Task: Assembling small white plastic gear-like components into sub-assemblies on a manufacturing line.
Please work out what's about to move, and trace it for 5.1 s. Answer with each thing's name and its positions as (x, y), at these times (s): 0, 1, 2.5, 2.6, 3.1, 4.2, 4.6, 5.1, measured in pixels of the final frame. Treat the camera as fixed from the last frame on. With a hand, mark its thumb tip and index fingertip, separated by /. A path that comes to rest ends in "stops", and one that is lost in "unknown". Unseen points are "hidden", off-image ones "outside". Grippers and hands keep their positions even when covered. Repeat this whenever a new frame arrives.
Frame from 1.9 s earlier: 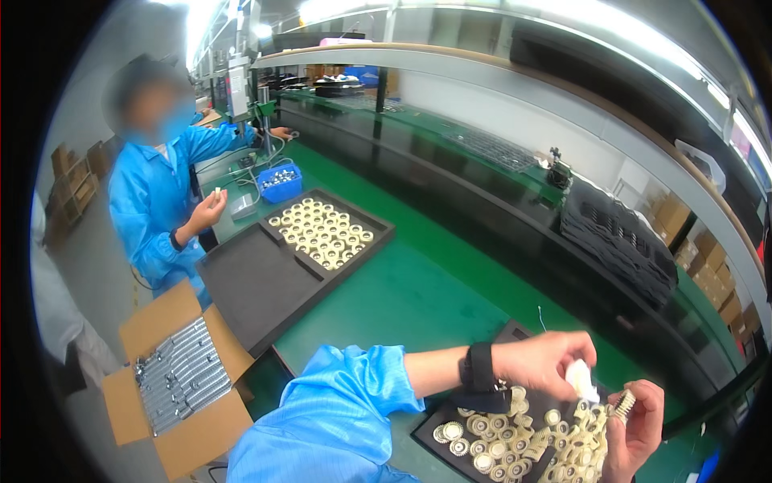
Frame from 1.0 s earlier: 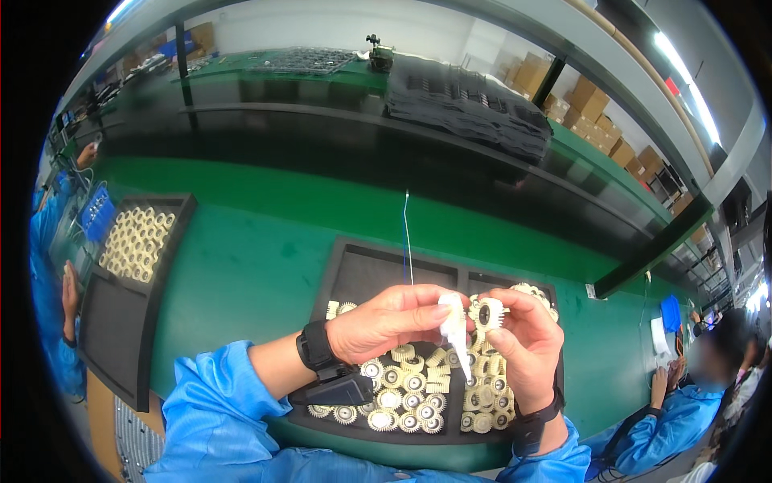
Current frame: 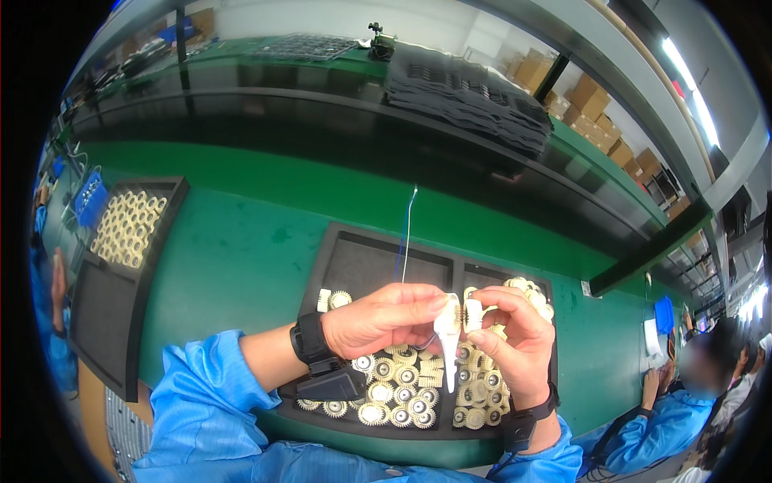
white plastic housing with wire: (449, 326) (391, 335) (418, 334) (447, 322) (355, 153) (270, 219) stops
cream plastic gear: (473, 315) (465, 326) (492, 312) (507, 291) (477, 304) hidden hidden hidden
left hand: (438, 298)/(459, 315) (441, 299)/(466, 329) (443, 311)/(470, 315) (437, 307)/(464, 301) (355, 159)/(347, 139) (452, 333)/(447, 325) (450, 315)/(441, 313) (404, 301)/(411, 292)
right hand: (468, 336)/(478, 298) (462, 349)/(472, 308) (486, 332)/(500, 294) (499, 310)/(514, 273) (471, 319)/(487, 292) (478, 312)/(481, 289) unknown

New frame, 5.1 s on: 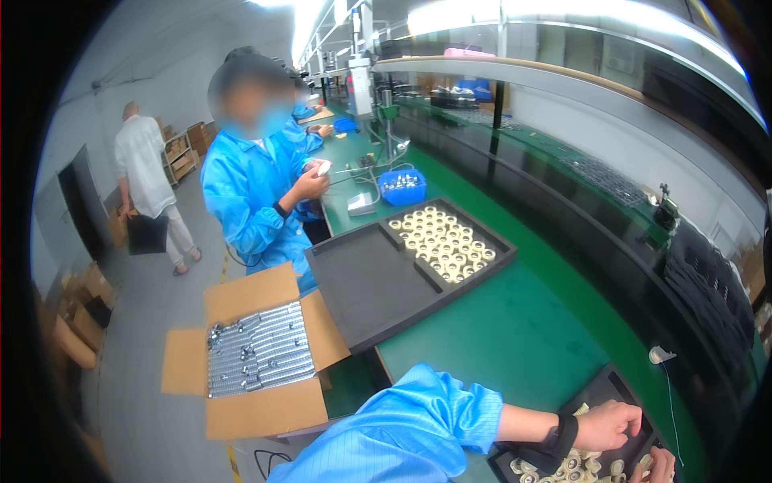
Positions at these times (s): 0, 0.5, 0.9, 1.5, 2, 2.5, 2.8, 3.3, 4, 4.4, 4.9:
left hand: (619, 437)/(627, 434) (626, 424)/(611, 434) (636, 420)/(622, 427) (611, 420)/(606, 409) (606, 420)/(601, 411) (606, 419)/(600, 413) (607, 419)/(600, 412) (606, 419)/(599, 413) (615, 411)/(617, 399) (588, 267)/(583, 248) (584, 271)/(588, 246)
right hand: (646, 463)/(658, 448) (634, 471)/(647, 453) (634, 470)/(647, 452) (632, 471)/(644, 453) (629, 472)/(641, 455) (627, 473)/(639, 456) stops

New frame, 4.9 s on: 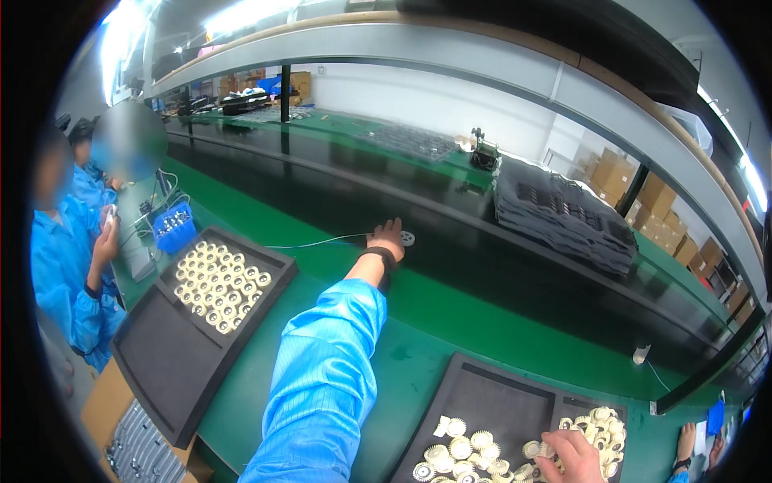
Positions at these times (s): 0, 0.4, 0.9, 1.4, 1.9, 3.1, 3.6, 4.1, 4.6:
cream plastic gear: (546, 449) (549, 450) (543, 451) (536, 449) (538, 453) (533, 463) (529, 466) (530, 466) hidden
white plastic housing with wire: (405, 238) (420, 246) (432, 243) (444, 253) (633, 420) stops
left hand: (398, 247)/(394, 218) (411, 254)/(410, 244) (429, 259)/(420, 248) (430, 253)/(432, 253) (431, 265)/(424, 249) (489, 471)/(495, 452) (488, 471)/(491, 456) (498, 476)/(495, 462) (498, 476)/(496, 461)
right hand: (545, 459)/(551, 436) (545, 462)/(550, 440) (544, 466)/(548, 441) (542, 466)/(546, 442) (541, 469)/(545, 446) (534, 472)/(535, 451) stops

